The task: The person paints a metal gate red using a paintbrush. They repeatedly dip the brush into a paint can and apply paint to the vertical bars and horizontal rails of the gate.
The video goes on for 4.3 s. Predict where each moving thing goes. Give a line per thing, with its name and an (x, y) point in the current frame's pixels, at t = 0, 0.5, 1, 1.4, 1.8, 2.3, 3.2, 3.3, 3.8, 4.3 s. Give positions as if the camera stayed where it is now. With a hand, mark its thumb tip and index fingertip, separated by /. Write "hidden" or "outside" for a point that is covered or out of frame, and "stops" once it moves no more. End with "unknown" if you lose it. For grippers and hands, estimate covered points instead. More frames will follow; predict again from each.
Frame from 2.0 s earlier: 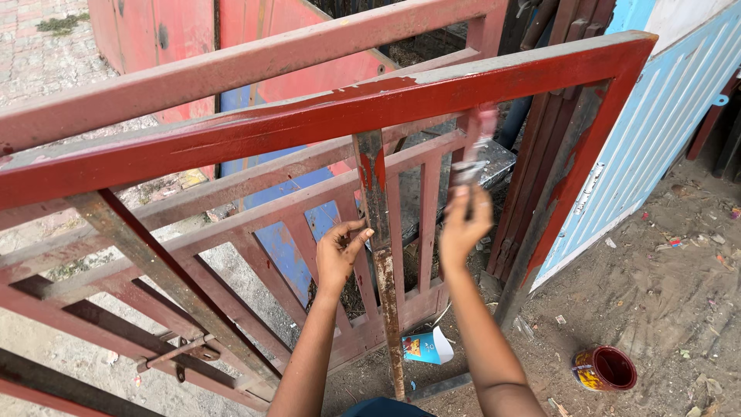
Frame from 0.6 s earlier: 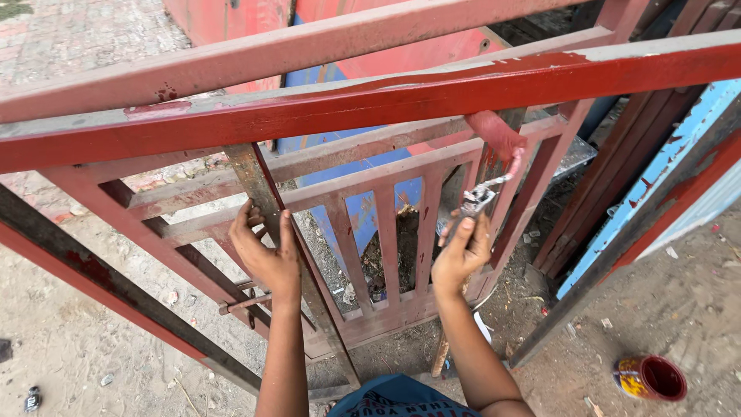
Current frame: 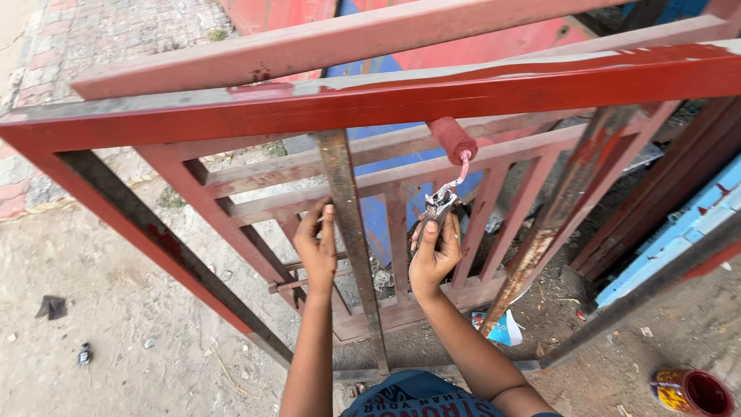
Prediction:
small red paint roller: (449, 185) (383, 194) (529, 166) (425, 175) (349, 191) (489, 166) (353, 174) (349, 173) (338, 166) (311, 171)
left hand: (328, 208)/(328, 197) (335, 222)/(328, 209) (291, 224)/(285, 216) (298, 228)/(291, 219) (316, 234)/(309, 225) (317, 222)/(312, 212) (307, 215)/(302, 206) (309, 213)/(305, 203) (310, 211)/(308, 204) (284, 234)/(284, 227)
right hand: (431, 222)/(428, 207) (383, 228)/(388, 207) (501, 200)/(499, 190) (419, 209)/(421, 193) (354, 223)/(357, 203) (477, 200)/(485, 182) (360, 210)/(363, 192) (352, 207)/(353, 193) (336, 208)/(349, 189) (319, 208)/(331, 188)

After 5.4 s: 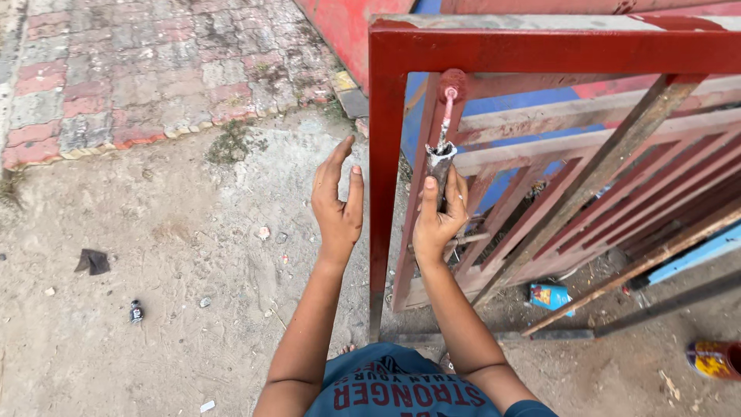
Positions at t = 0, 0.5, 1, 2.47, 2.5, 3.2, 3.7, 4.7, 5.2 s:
small red paint roller: (443, 137) (597, 140) (682, 125) (474, 115) (483, 117) (624, 237) (688, 227) (686, 260) (682, 283)
left hand: (354, 166)/(348, 138) (356, 162)/(354, 137) (363, 168)/(362, 144) (333, 181)/(333, 161) (333, 181)/(333, 161) (408, 186)/(420, 178) (564, 243)/(575, 232) (569, 203)/(581, 173) (570, 198)/(576, 177)
right hand: (432, 180)/(447, 161) (560, 184)/(576, 171) (630, 171)/(643, 156) (458, 164)/(449, 150) (462, 163)/(457, 147) (586, 265)/(603, 257) (651, 252)/(694, 250) (656, 285)/(703, 282) (655, 295)/(704, 294)

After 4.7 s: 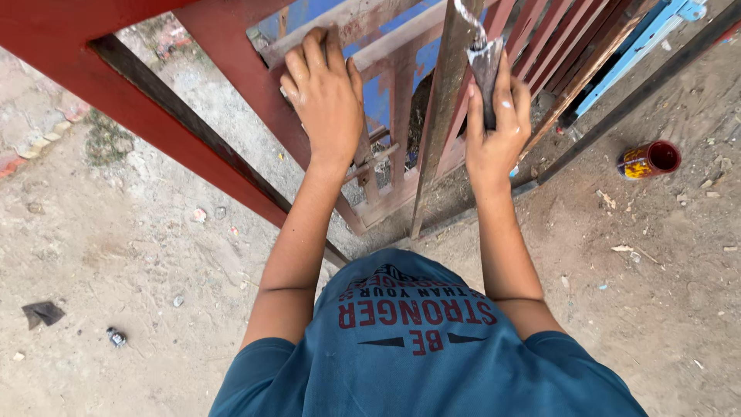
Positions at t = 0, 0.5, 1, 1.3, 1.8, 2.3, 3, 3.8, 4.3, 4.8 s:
small red paint roller: (480, 44) (494, 69) (492, 10) (471, 78) (468, 132) (466, 144) (451, 142) (454, 119) (456, 150) (453, 170)
left hand: (350, 63)/(327, 27) (350, 57)/(334, 33) (344, 54)/(325, 14) (347, 65)/(328, 28) (359, 75)/(342, 38) (360, 84)/(343, 47) (352, 94)/(331, 57) (357, 111)/(324, 64) (371, 158)/(350, 117) (364, 163)/(349, 122)
right hand: (475, 89)/(504, 56) (482, 98)/(515, 67) (485, 67)/(520, 27) (470, 121)/(497, 87) (469, 164)/(490, 137) (463, 180)/(486, 152) (451, 174)/(468, 148) (454, 158)/(473, 134) (453, 180)/(471, 159) (452, 197)/(467, 176)

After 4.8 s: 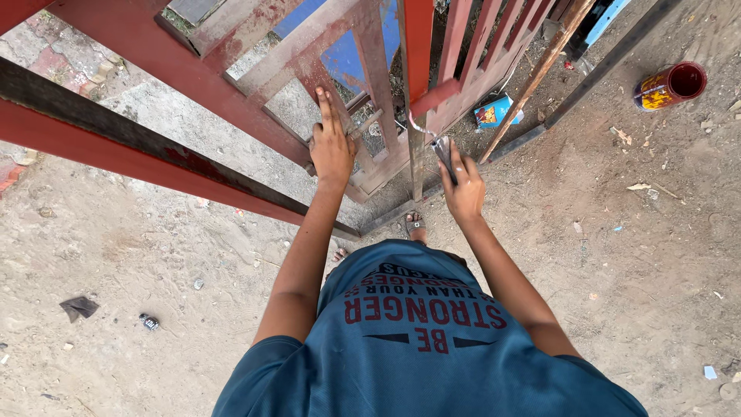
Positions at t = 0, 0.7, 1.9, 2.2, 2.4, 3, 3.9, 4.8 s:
small red paint roller: (437, 134) (433, 133) (426, 122) (429, 143) (427, 153) (426, 166) (427, 140) (425, 174)
left hand: (346, 139)/(322, 97) (360, 138)/(323, 98) (363, 139)/(326, 99) (362, 139)/(327, 99) (362, 140)/(327, 100) (363, 143)/(327, 105) (359, 141)/(311, 111) (355, 150)/(313, 121)
right hand: (439, 163)/(452, 139) (438, 163)/(450, 141) (434, 157)/(445, 133) (434, 170)/(445, 149) (433, 180)/(444, 162) (429, 188)/(438, 173) (434, 167)/(446, 145) (430, 192)/(437, 182)

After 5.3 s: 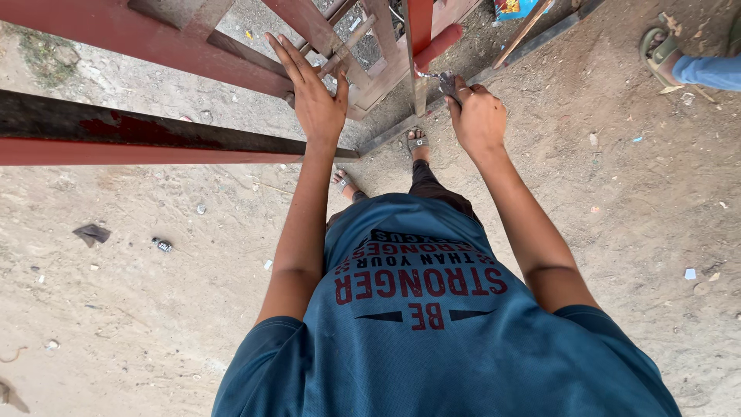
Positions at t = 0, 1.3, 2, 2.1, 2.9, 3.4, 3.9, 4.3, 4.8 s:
small red paint roller: (440, 72) (480, 72) (526, 94) (538, 92) (542, 109) (530, 119) (539, 126) (543, 108) (546, 92)
left hand: (340, 70)/(281, 38) (327, 95)/(273, 63) (357, 138)/(322, 106) (376, 157)/(354, 123) (509, 185)/(551, 154) (498, 189)/(531, 161) (495, 198)/(528, 162) (504, 177)/(535, 144) (519, 170)/(553, 133)
right hand: (448, 101)/(459, 77) (484, 122)/(492, 85) (529, 144)/(544, 109) (533, 146)/(552, 111) (522, 161)/(549, 135) (515, 162)/(543, 136) (523, 171)/(549, 145) (528, 150)/(554, 123) (519, 135)/(555, 113)

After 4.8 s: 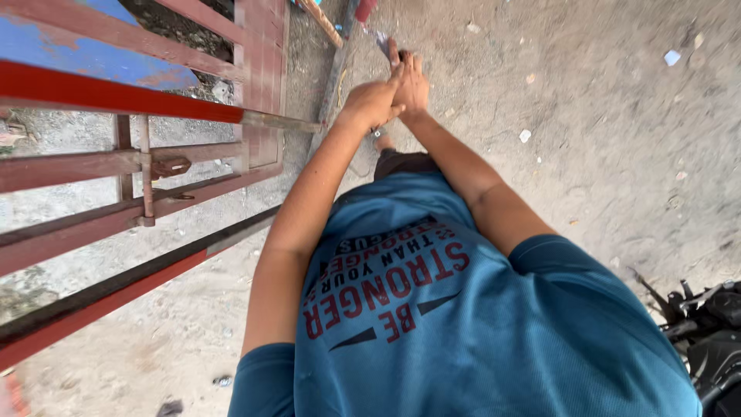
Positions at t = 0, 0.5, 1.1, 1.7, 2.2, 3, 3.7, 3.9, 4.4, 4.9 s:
small red paint roller: (375, 32) (369, 31) (374, 35) (377, 40) (389, 22) (339, 17) (224, 8) outside outside outside
left hand: (402, 112)/(400, 61) (396, 115)/(394, 73) (395, 106)/(395, 54) (390, 106)/(388, 67) (307, 117)/(294, 91) (173, 140)/(155, 123) (16, 94)/outside outside outside outside
right hand: (388, 82)/(396, 43) (388, 78)/(390, 36) (391, 84)/(393, 43) (401, 85)/(397, 48) (403, 66)/(405, 32) (359, 61)/(356, 27) (255, 53)/(245, 14) (172, 52)/(153, 8) outside outside

